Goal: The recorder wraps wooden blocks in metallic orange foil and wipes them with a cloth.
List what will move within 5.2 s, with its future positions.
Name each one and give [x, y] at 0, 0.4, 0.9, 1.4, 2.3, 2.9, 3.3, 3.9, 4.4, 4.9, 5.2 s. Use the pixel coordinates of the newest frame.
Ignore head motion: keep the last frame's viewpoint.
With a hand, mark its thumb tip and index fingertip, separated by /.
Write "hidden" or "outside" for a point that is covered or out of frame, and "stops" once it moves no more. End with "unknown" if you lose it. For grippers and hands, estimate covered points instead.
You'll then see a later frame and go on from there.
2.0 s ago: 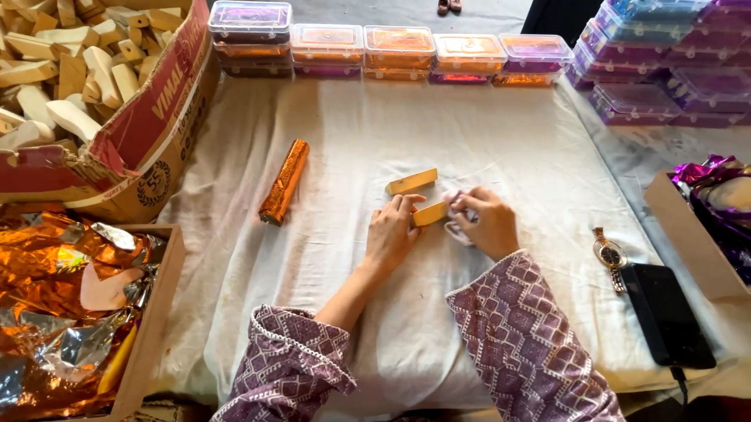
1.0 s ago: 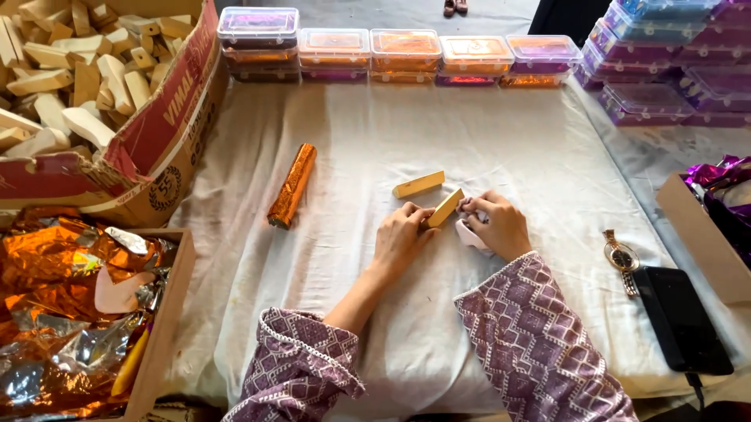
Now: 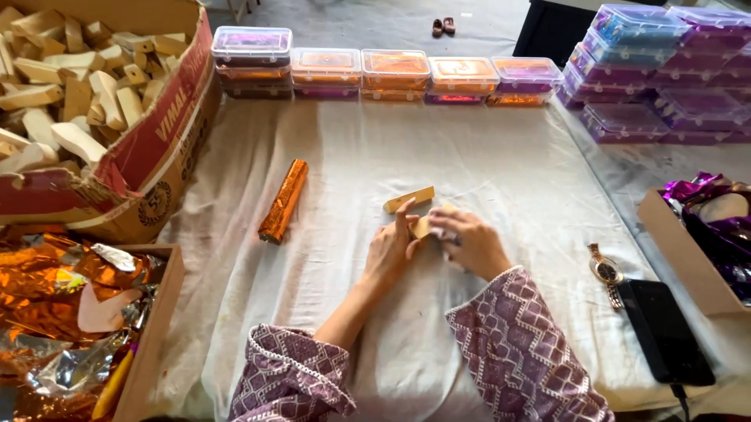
small wooden block: [425, 225] [425, 224] [426, 223] [418, 223] [417, 221] [429, 224] [417, 235] [424, 231] [426, 228] [425, 226] [439, 219]
pale pink cloth: [449, 238] [448, 232] [458, 240] [444, 233] [442, 249] [450, 249] [440, 259] [445, 258] [447, 258] [444, 259] [435, 266]
left hand: [419, 242]/[407, 199] [425, 238]/[408, 216] [423, 238]/[411, 217] [411, 233]/[413, 214] [412, 229]/[408, 207] [415, 238]/[413, 222] [417, 233]/[410, 222] [416, 234]/[413, 225] [422, 243]/[414, 227] [423, 242]/[409, 213] [421, 238]/[409, 214]
right hand: [440, 242]/[430, 222] [444, 238]/[437, 211] [453, 237]/[440, 209] [442, 237]/[431, 213] [434, 236]/[425, 214] [455, 229]/[447, 211] [435, 243]/[425, 221] [441, 239]/[435, 217] [442, 243]/[436, 222] [442, 240]/[435, 218] [431, 249]/[420, 226]

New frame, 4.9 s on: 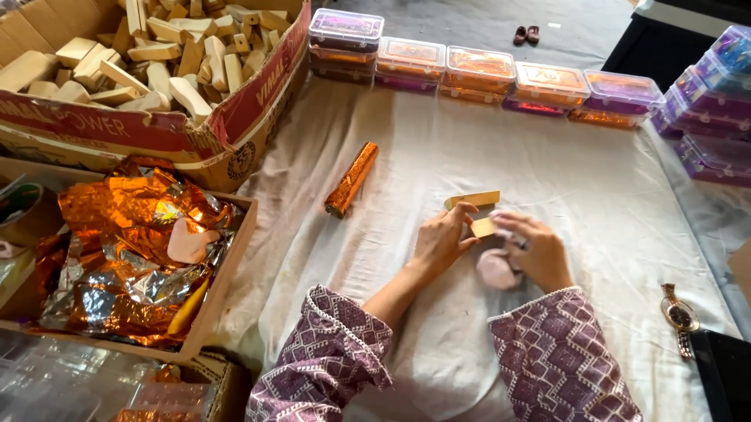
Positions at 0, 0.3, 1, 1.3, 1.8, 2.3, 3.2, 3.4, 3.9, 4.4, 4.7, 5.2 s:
small wooden block: [483, 226] [499, 222] [485, 226] [500, 221] [498, 222] [497, 223] [493, 227] [489, 231] [488, 235] [484, 232] stops
pale pink cloth: [498, 263] [486, 268] [495, 259] [487, 270] [487, 272] [494, 274] [517, 258] [503, 265] [500, 265] stops
left hand: [478, 242]/[470, 210] [477, 237]/[470, 211] [476, 240]/[469, 213] [472, 238]/[469, 213] [467, 238]/[469, 214] [475, 240]/[470, 214] [475, 244]/[470, 219] [479, 241]/[471, 220] [477, 232]/[468, 225] stops
right hand: [499, 244]/[496, 220] [485, 251]/[478, 226] [494, 241]/[489, 218] [486, 251]/[475, 226] [484, 254]/[474, 230] [491, 252]/[485, 235] [518, 238]/[515, 222] [508, 235]/[507, 219] [506, 242]/[503, 223] [498, 245]/[494, 221] [489, 251]/[487, 226] [491, 251]/[494, 226]

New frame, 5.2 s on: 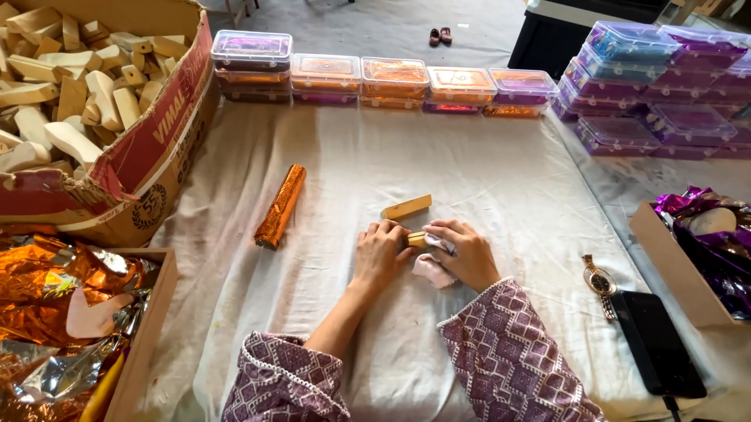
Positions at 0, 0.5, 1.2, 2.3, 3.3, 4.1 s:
small wooden block: [417, 239] [419, 239] [416, 244] [416, 242] [418, 237] [438, 227]
left hand: [412, 251]/[406, 234] [415, 251]/[410, 225] [410, 234]/[399, 242] [421, 252]/[412, 232] [419, 249]/[411, 228] [416, 246]/[411, 227]

